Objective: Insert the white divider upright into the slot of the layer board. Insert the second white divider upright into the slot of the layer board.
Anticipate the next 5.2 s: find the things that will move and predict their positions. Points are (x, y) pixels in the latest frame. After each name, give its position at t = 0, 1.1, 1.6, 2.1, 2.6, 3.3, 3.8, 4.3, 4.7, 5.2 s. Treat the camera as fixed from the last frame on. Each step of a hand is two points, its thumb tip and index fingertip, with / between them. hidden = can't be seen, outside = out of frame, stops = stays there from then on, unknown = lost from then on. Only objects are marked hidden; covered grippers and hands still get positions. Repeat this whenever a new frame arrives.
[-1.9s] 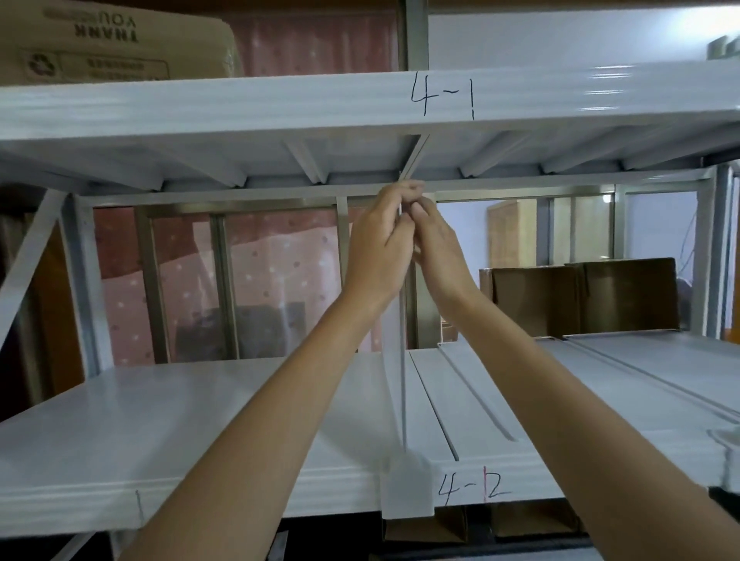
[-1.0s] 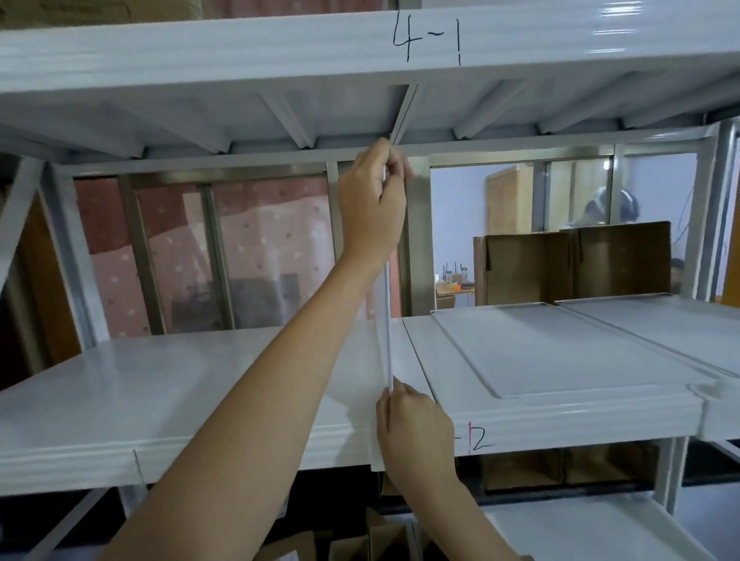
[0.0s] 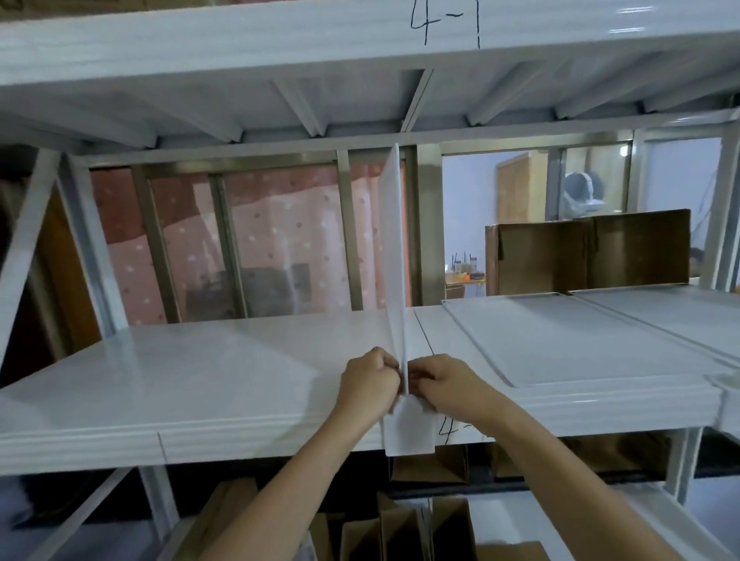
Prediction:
white divider panel: (561, 335) (561, 335) (592, 335) (622, 333) (646, 313) (733, 215) outside outside outside outside
left hand: (384, 376)/(401, 368) (499, 352)/(480, 337) (502, 336)/(504, 333) (493, 340)/(495, 341) (531, 312)/(538, 310) (718, 260)/(708, 253) outside outside (731, 295)/(736, 305) (729, 300)/(732, 313)
right hand: (420, 380)/(405, 395) (593, 348)/(578, 344) (592, 353)/(577, 348) (690, 333)/(665, 339) (688, 344)/(679, 360) (704, 323)/(691, 330) (721, 319)/(703, 322) (714, 319)/(695, 314) (698, 321)/(722, 344) (735, 345)/outside

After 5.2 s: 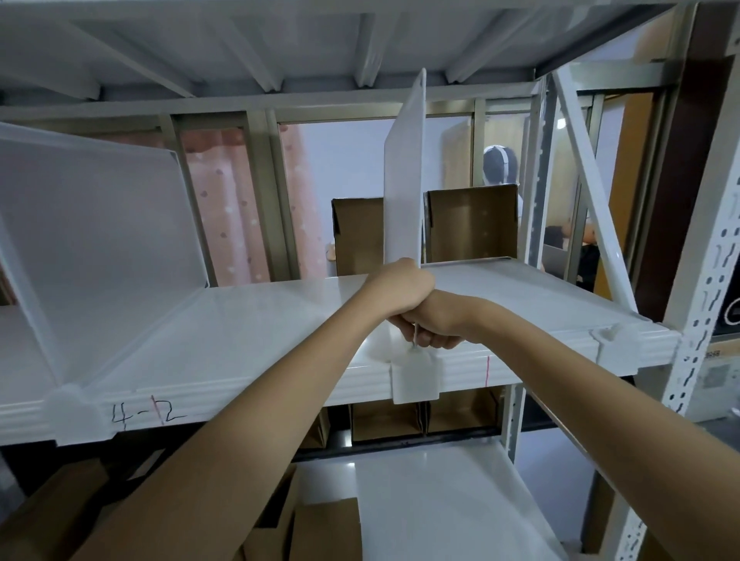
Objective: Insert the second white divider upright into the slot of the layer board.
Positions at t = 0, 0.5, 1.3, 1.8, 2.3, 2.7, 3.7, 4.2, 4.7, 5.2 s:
white divider panel: (405, 206) (404, 206) (400, 209) (399, 214) (403, 211) (399, 214) (395, 231) stops
left hand: (418, 278)/(416, 291) (417, 278)/(414, 292) (415, 284)/(415, 301) (412, 289)/(421, 316) (413, 298)/(422, 328) (411, 295)/(416, 326) (393, 295)/(407, 304) (393, 306)/(403, 307) (388, 317)/(403, 310) (392, 320)/(398, 312)
right hand: (409, 322)/(417, 322) (404, 325)/(420, 322) (409, 332)/(417, 331) (410, 336)/(421, 337) (407, 332)/(421, 343) (396, 322)/(418, 338) (394, 293)/(386, 304) (403, 316)/(389, 317) (417, 327)/(392, 320) (409, 317)/(397, 317)

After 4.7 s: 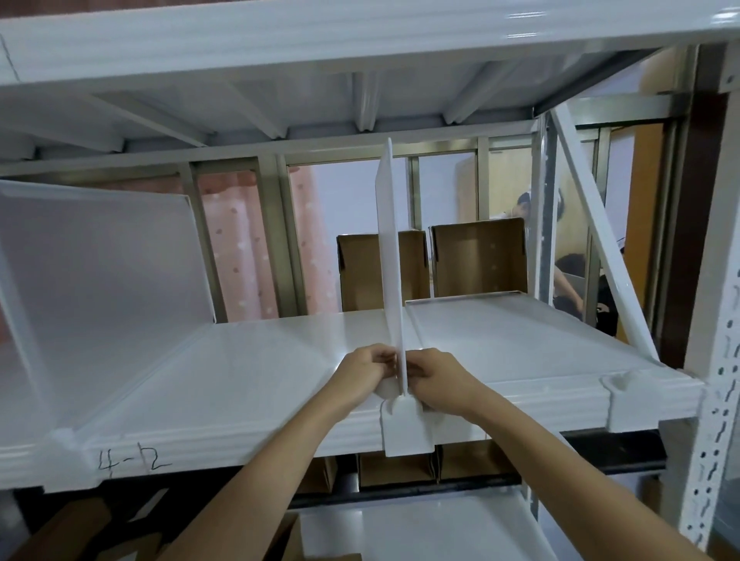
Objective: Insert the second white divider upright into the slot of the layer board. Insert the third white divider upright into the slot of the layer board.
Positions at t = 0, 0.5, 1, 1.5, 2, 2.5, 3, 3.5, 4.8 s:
white divider panel: (391, 266) (390, 268) (388, 273) (388, 274) (392, 269) (390, 268) (388, 266) (389, 263) (408, 258)
left hand: (385, 361)/(400, 353) (388, 364)/(395, 354) (364, 149)/(380, 148) (394, 146)/(410, 161) (397, 149)/(415, 160) (394, 148)/(410, 161) (390, 149)/(409, 161) (387, 149)/(409, 159) (461, 348)/(432, 322)
right hand: (411, 373)/(386, 364) (404, 362)/(392, 361) (410, 180)/(397, 174) (401, 208)/(390, 206) (393, 407)/(396, 387) (386, 406)/(395, 384) (391, 394)/(392, 382) (391, 394)/(391, 382) (574, 351)/(568, 362)

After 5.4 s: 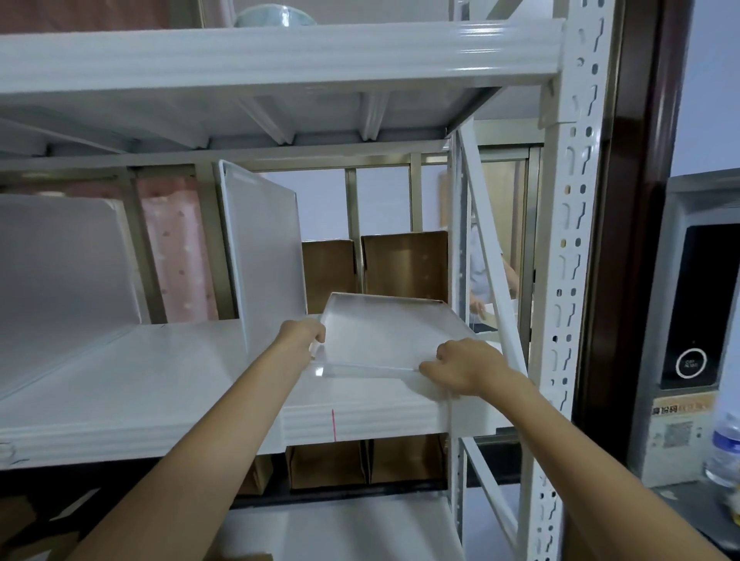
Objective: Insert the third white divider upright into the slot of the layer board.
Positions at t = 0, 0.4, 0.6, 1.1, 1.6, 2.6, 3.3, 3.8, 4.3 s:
white divider panel: (387, 333) (414, 280) (410, 252) (466, 236) (472, 243) (460, 238) (450, 252) (470, 251) (457, 258)
left hand: (319, 345)/(322, 334) (406, 264)/(382, 256) (453, 270)/(431, 268) (460, 256)/(464, 262) (472, 266)/(476, 273) (468, 262)/(473, 268) (471, 293)/(465, 300) (484, 295)/(478, 306) (473, 306)/(473, 322)
right hand: (423, 363)/(450, 375) (465, 318)/(456, 315) (457, 297)/(448, 296) (462, 338)/(461, 334) (476, 338)/(477, 336) (466, 338)/(467, 338) (459, 345)/(466, 351) (456, 333)/(460, 338) (449, 342)/(451, 342)

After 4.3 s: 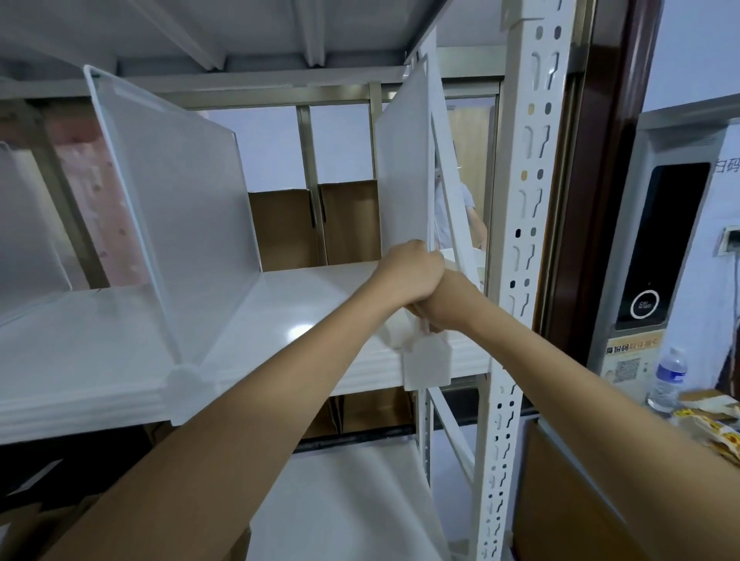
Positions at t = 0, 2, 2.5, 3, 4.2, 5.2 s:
white divider panel: (407, 194) (392, 216) (396, 227) (401, 223) (396, 200) (398, 205)
left hand: (428, 250)/(428, 269) (403, 274)/(422, 282) (398, 158)/(403, 164) (428, 85)/(437, 103) (430, 93)/(436, 95) (445, 300)/(409, 274)

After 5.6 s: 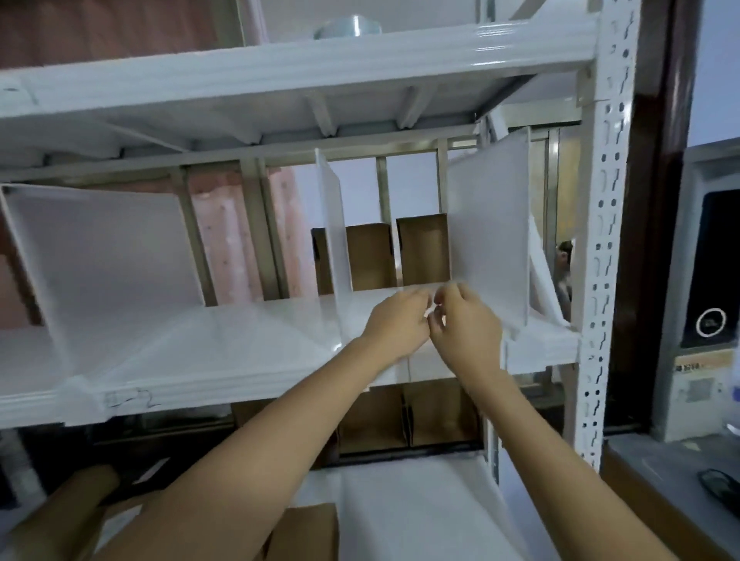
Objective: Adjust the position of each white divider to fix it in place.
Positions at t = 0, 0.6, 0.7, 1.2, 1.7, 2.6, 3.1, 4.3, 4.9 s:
white divider panel: (110, 275) (110, 275) (110, 275) (110, 275) (110, 275) (116, 260) (120, 260) (113, 268) (109, 269)
left hand: (423, 315)/(430, 307) (148, 361)/(147, 361) (102, 371)/(101, 368) (2, 410)/(10, 386) (93, 434)/(93, 381) (96, 412)/(92, 376) (94, 413)/(94, 379) (82, 422)/(83, 386) (78, 421)/(80, 386)
right hand: (438, 312)/(440, 306) (195, 362)/(206, 350) (155, 360)/(170, 334) (61, 418)/(99, 372) (110, 424)/(118, 380) (106, 409)/(117, 375) (103, 403)/(117, 374) (90, 402)/(109, 376) (89, 403)/(106, 376)

